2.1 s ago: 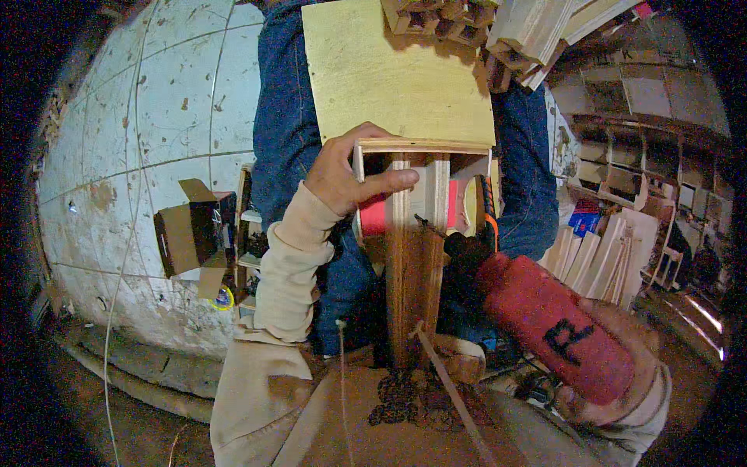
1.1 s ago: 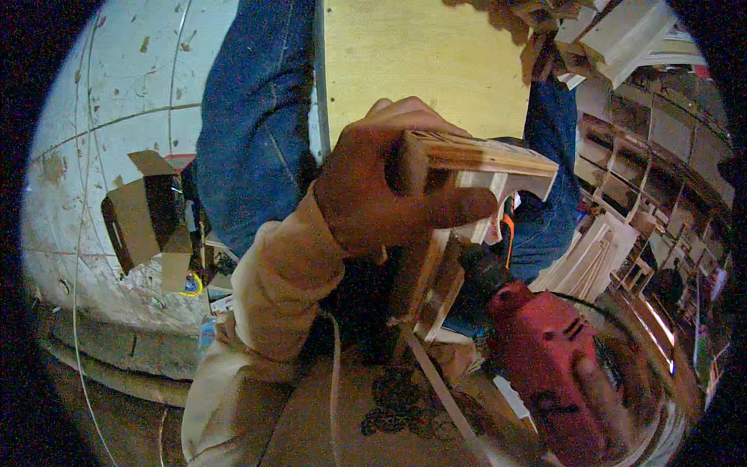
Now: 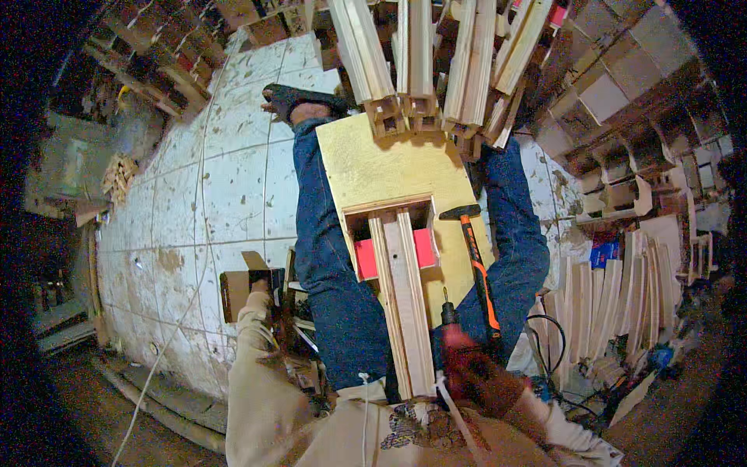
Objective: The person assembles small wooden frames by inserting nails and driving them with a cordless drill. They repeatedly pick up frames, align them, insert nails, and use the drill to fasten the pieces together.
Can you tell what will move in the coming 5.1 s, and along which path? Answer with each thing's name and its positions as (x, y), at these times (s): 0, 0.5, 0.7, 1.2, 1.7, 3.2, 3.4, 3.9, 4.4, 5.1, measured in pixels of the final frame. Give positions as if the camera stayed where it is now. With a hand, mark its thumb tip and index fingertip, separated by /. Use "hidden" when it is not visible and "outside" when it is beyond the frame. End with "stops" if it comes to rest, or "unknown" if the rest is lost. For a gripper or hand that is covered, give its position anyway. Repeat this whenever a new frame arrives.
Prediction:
orange and black hammer: (477, 266) (477, 266) (477, 266) (477, 266) (468, 240) (720, 280) (426, 160) (500, 130) (524, 141) (661, 87)
wooden frame with red panel: (397, 263) (397, 255) (395, 211) (379, 144) (392, 147) (377, 133) (375, 138) (378, 137) (406, 127) (406, 136)
left hand: (275, 288)/(272, 284) (271, 289)/(269, 286) (264, 291)/(263, 287) (229, 169)/(222, 142) (338, 132)/(338, 118) (304, 143)/(282, 70) (306, 138)/(285, 67) (306, 141)/(285, 67) (312, 137)/(295, 62) (318, 135)/(294, 58)
right hand: (450, 396)/(459, 364) (367, 266)/(418, 244) (370, 233)/(425, 204) (349, 193)/(407, 157) (466, 262)/(478, 246) (614, 201)/(593, 196) (491, 245)/(494, 244) (541, 211)/(536, 222) (543, 214)/(534, 230) (614, 213)/(567, 244)

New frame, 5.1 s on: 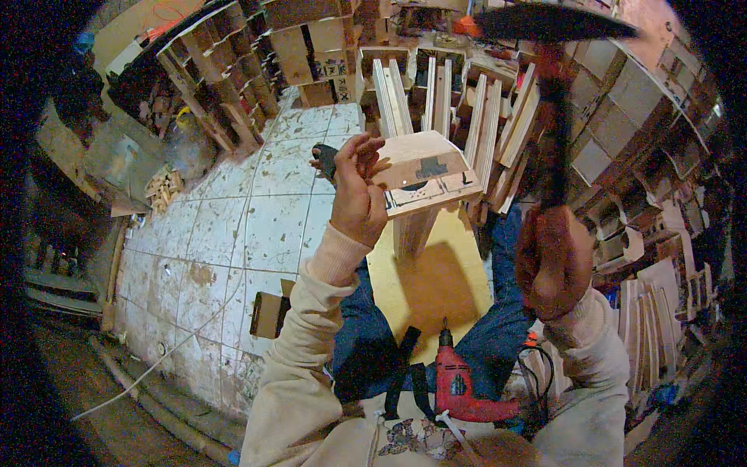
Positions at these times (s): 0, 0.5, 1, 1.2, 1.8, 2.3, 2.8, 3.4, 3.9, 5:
orange and black hammer: (553, 140) (511, 236) (482, 299) (475, 308) stops
wooden frame with red panel: (423, 189) (420, 193) (384, 193) (384, 196) (393, 206) (396, 205) (424, 216) (450, 226) (472, 212) (499, 80)
left hand: (369, 185)/(362, 134) (380, 192)/(366, 146) (406, 212)/(375, 160) (421, 223)/(382, 166) (429, 235)/(392, 173) (426, 235)/(390, 173) (425, 232)/(391, 174) (422, 230)/(394, 174) (413, 233)/(425, 216) (322, 350)/(314, 346)
right hand: (527, 214)/(516, 248) (510, 265)/(509, 265) (487, 323)/(497, 321) (479, 300)/(482, 287) (418, 306)/(398, 277) (410, 307)/(400, 278) (563, 318)/(528, 270) (661, 344)/(628, 296) (447, 274)/(476, 239) (470, 113)/(492, 98)

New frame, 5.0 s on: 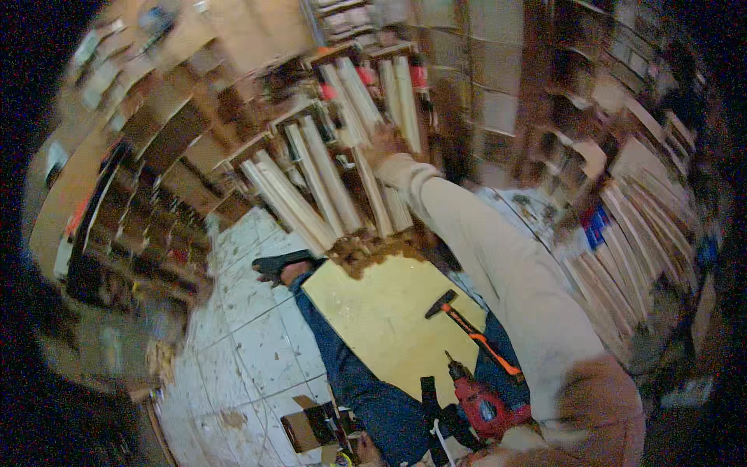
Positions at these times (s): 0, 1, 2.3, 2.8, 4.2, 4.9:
red power drill: (481, 404) (481, 404) (481, 404) (481, 404) (493, 390) (529, 357)
wooden frame with red panel: (356, 105) (363, 121) stops
small wooden box frame: hidden (472, 274) (370, 343) (359, 342) (382, 341) (382, 341)
long curved wooden rail: hidden hidden (545, 197) (388, 342) (413, 387) (413, 387)
left hand: (368, 431)/(360, 430) (404, 343)/(366, 315) (338, 349)/(330, 344) (344, 333)/(334, 318) (317, 405)/(311, 397) (364, 419)/(362, 413)
right hand: (357, 151)/(368, 122) (465, 270)/(459, 255) (557, 240)/(586, 209) (402, 381)/(413, 327) (492, 391)/(490, 358) (536, 355)/(537, 354)

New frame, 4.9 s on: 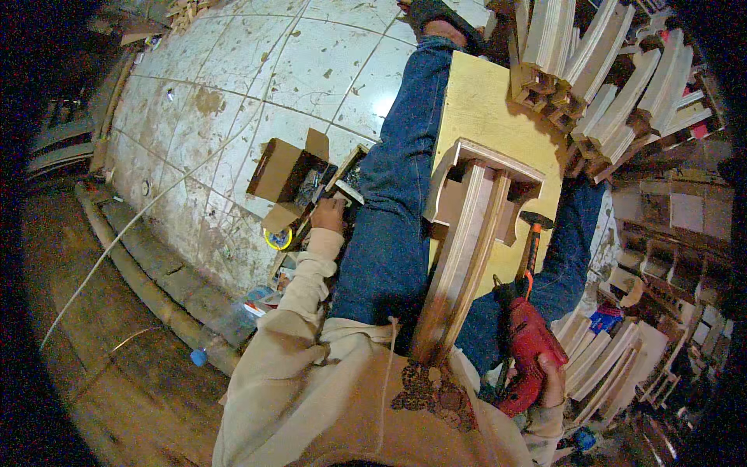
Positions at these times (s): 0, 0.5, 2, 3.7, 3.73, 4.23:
red power drill: (531, 344) (582, 346) (592, 369) (562, 274) (563, 275) (576, 337)
small dark screw: hidden hidden (508, 241) (481, 220) stops
left hand: (337, 211)/(340, 202) (339, 217)/(344, 204) (507, 224)/(511, 228) (526, 274)/(517, 260) (513, 246)/(495, 222) (472, 185)/(469, 163)
right hand: (545, 356)/(529, 346) (596, 367)/(584, 352) (626, 384)/(621, 362) (546, 380)/(583, 258) (549, 381)/(583, 261) (565, 386)/(592, 338)

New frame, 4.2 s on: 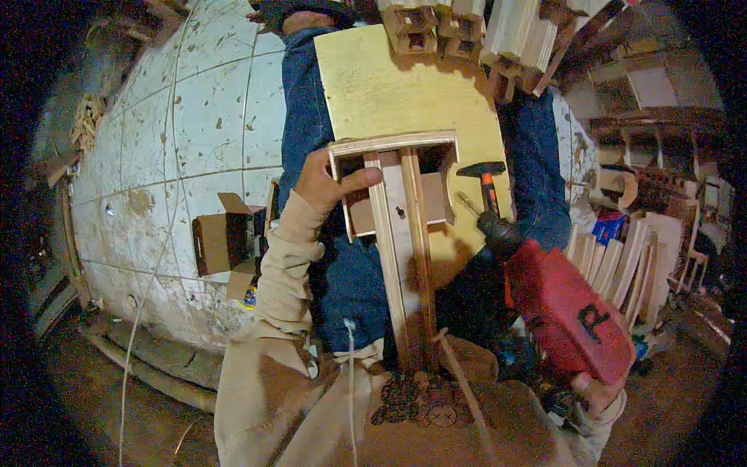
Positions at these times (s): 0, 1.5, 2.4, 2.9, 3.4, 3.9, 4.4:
red power drill: (563, 309) (528, 295) (533, 329) (514, 326) (496, 309) (533, 316) (467, 332)
small wooden box frame: (394, 181) (391, 179) (414, 194) (419, 193) (420, 190) (409, 181) (409, 181)
left hand: (380, 177)/(373, 152) (379, 179)/(372, 154) (399, 190)/(394, 168) (407, 192)/(399, 167) (406, 188)/(399, 166) (282, 191)/(267, 180) (251, 220)/(249, 212)
right hand: (563, 368)/(589, 292) (520, 349)/(549, 293) (538, 389)/(562, 315) (528, 397)/(544, 277) (510, 390)/(516, 283) (529, 358)/(565, 321) (459, 369)/(465, 336)

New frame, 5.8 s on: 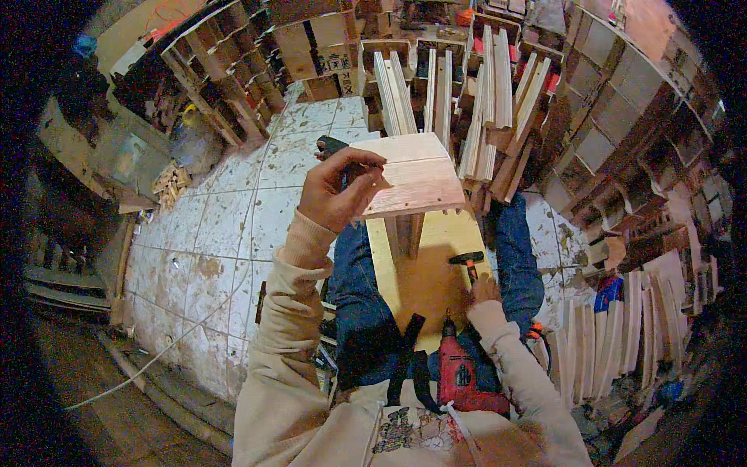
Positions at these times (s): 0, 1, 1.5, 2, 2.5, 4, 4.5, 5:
orange and black hammer: (473, 278) (650, 210) (532, 251) (426, 196) (493, 272) (475, 304) stops
small wooden box frame: (409, 175) (413, 174) (413, 173) (412, 169) (406, 178) (447, 24) stops
long curved wooden rail: (405, 233) (403, 234) (403, 235) (405, 233) (410, 235) (445, 71) (441, 64) (441, 64)
small wooden box frame: (605, 251) (605, 251) (605, 251) (605, 251) (605, 251) (605, 251) (608, 254) (587, 268)
left hand: (375, 176)/(378, 164) (364, 175)/(361, 135) (360, 179)/(355, 129) (360, 175)/(357, 125) (395, 207)/(390, 187) (372, 282)/(358, 268) (364, 279)/(351, 264) (368, 274)/(357, 259)
right hand: (463, 285)/(478, 277) (602, 180)/(556, 180) (550, 234)/(523, 228) (449, 239)/(459, 248) (487, 291)/(497, 291) (431, 120)/(455, 103) (583, 258)/(593, 258) (604, 258)/(610, 255)

